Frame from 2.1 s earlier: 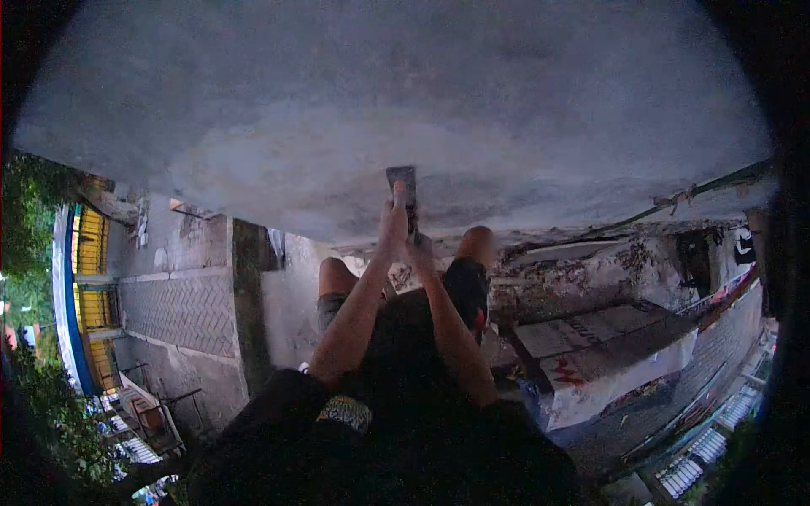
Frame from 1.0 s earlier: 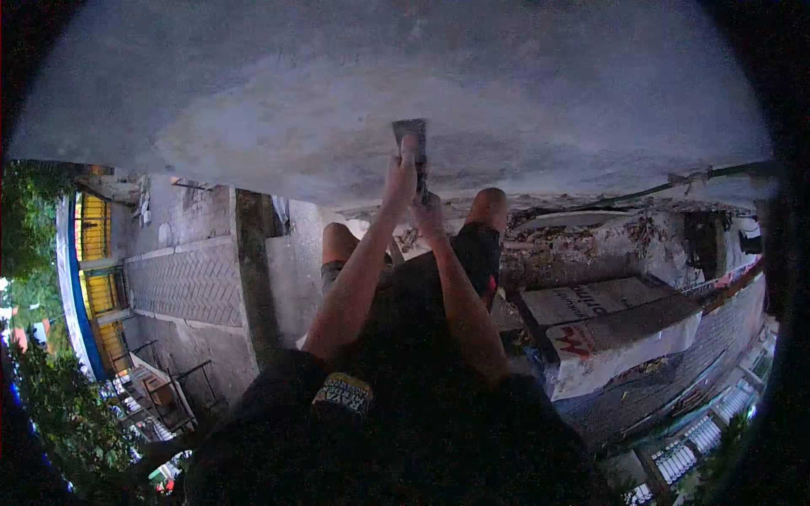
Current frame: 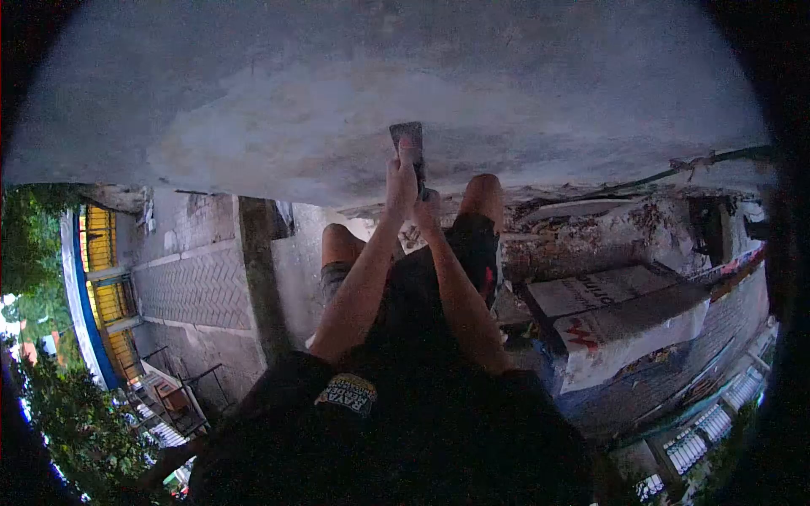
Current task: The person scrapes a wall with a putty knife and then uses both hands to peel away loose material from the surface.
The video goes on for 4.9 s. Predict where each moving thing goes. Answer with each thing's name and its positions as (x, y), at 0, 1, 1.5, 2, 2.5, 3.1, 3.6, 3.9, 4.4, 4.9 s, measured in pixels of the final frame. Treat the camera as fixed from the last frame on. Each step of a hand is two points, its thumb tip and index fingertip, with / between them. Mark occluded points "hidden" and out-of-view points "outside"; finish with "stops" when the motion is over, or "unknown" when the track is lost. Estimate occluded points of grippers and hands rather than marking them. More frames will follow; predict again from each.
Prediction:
metal putty knife: (410, 152) (405, 151) (412, 153) (427, 162) (428, 162) (430, 143) (431, 145) (436, 149) (438, 153) (429, 149)
left hand: (398, 140)/(412, 167) (397, 144)/(403, 171) (393, 152)/(407, 167) (415, 159)/(430, 161) (420, 158)/(431, 172) (418, 138)/(427, 158) (419, 138)/(432, 150) (423, 150)/(427, 142) (421, 146)/(420, 150) (421, 143)/(420, 149)
right hand: (410, 191)/(411, 199) (399, 207)/(405, 204) (399, 203)/(406, 202) (409, 213)/(408, 199) (402, 204)/(410, 175) (418, 180)/(420, 180) (418, 177)/(421, 180) (428, 188)/(431, 183) (430, 186)/(436, 185) (419, 187)/(427, 181)

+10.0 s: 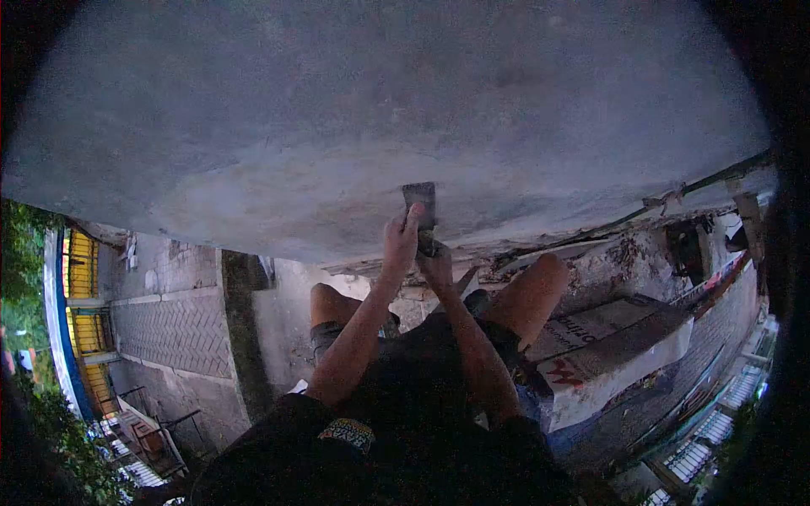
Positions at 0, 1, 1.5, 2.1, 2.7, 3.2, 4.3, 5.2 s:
metal putty knife: (421, 213) (422, 210) (421, 209) (409, 208) (408, 208) (406, 207) (390, 220) (385, 219)
left hand: (421, 214)/(419, 210) (416, 211)/(416, 210) (417, 208)/(417, 214) (408, 205)/(408, 218) (401, 207)/(403, 220) (405, 207)/(405, 218) (379, 216)/(380, 220) (372, 218)/(379, 229)
right hand: (414, 250)/(415, 244) (413, 246)/(414, 242) (412, 247)/(413, 238) (404, 248)/(409, 239) (408, 247)/(412, 243) (404, 246)/(406, 243) (379, 257)/(387, 252) (388, 250)/(389, 255)

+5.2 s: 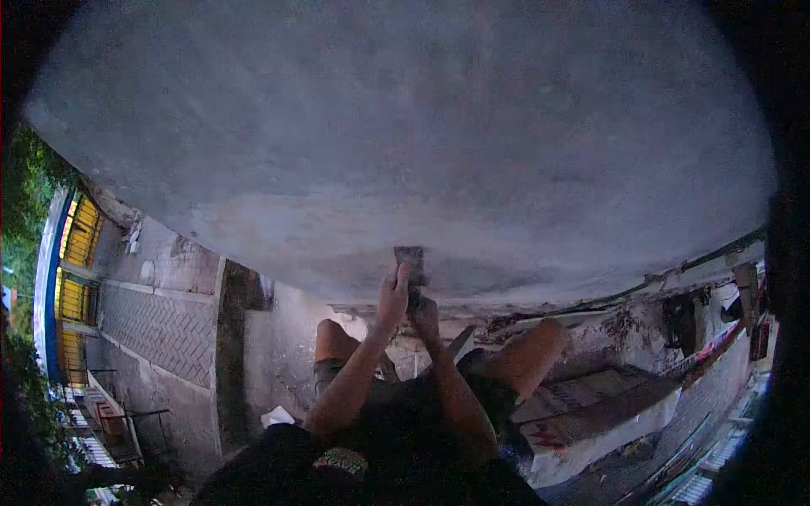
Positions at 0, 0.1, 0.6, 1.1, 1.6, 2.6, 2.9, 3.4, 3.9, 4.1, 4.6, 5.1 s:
left hand: (402, 270)/(404, 280) (408, 281)/(402, 279) (404, 271)/(405, 279) (401, 284)/(398, 278) (405, 269)/(403, 273) (413, 273)/(407, 291) (415, 280)/(402, 286) (416, 273)/(410, 291) (411, 272)/(407, 289) (405, 262)/(405, 281) stops
right hand: (408, 300)/(407, 305) (406, 301)/(406, 303) (395, 307)/(402, 307) (391, 303)/(396, 297) (393, 298)/(397, 293) (410, 306)/(406, 305) (405, 307)/(411, 313) (409, 305)/(413, 307) (408, 305)/(410, 309) (404, 298)/(408, 298) (398, 309)/(403, 302) (402, 305)/(406, 307)

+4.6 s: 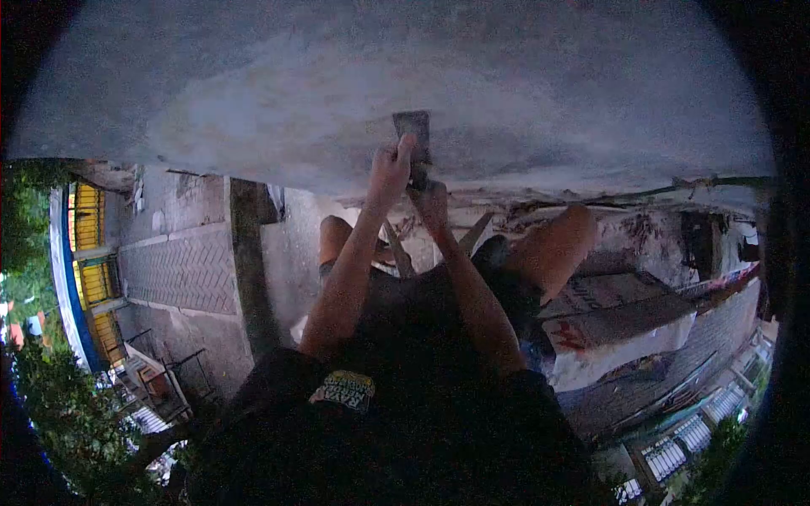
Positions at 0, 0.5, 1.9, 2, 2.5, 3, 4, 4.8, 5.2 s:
metal putty knife: (414, 144) (414, 139) (419, 130) (419, 124) (426, 131) (410, 123) (390, 125) (389, 135) (387, 127)
left hand: (409, 137)/(409, 160) (406, 130)/(400, 163) (413, 123)/(406, 152) (411, 114)/(404, 141) (420, 124)/(412, 153) (398, 123)/(396, 158) (380, 117)/(379, 140) (382, 131)/(374, 160) (378, 125)/(377, 156)
right hand: (402, 190)/(408, 183) (405, 185)/(410, 187) (402, 175)/(406, 178) (401, 172)/(404, 175) (409, 177)/(413, 174) (403, 175)/(408, 178) (381, 168)/(390, 174) (385, 183)/(388, 181) (385, 173)/(389, 168)

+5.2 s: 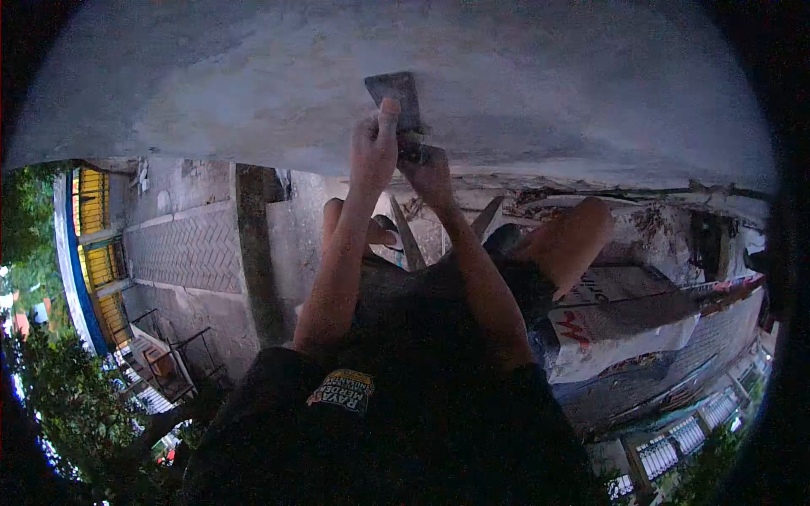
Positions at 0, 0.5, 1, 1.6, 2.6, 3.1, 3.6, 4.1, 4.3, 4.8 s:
metal putty knife: (399, 111) (403, 105) (403, 115) (354, 119) (373, 131) (367, 101) (406, 142) (399, 145) (399, 139) (405, 154)
left hand: (389, 110)/(388, 143) (397, 99)/(396, 133) (392, 111)/(397, 140) (342, 108)/(343, 141) (354, 130)/(366, 150) (346, 107)/(363, 130) (391, 142)/(400, 157) (390, 138)/(406, 154) (387, 141)/(391, 146) (395, 147)/(395, 162)
right hand: (395, 161)/(400, 155) (394, 155)/(402, 154) (393, 151)/(401, 155) (347, 156)/(351, 153) (364, 169)/(373, 174) (356, 154)/(367, 150) (399, 176)/(399, 182) (399, 178)/(401, 183) stops

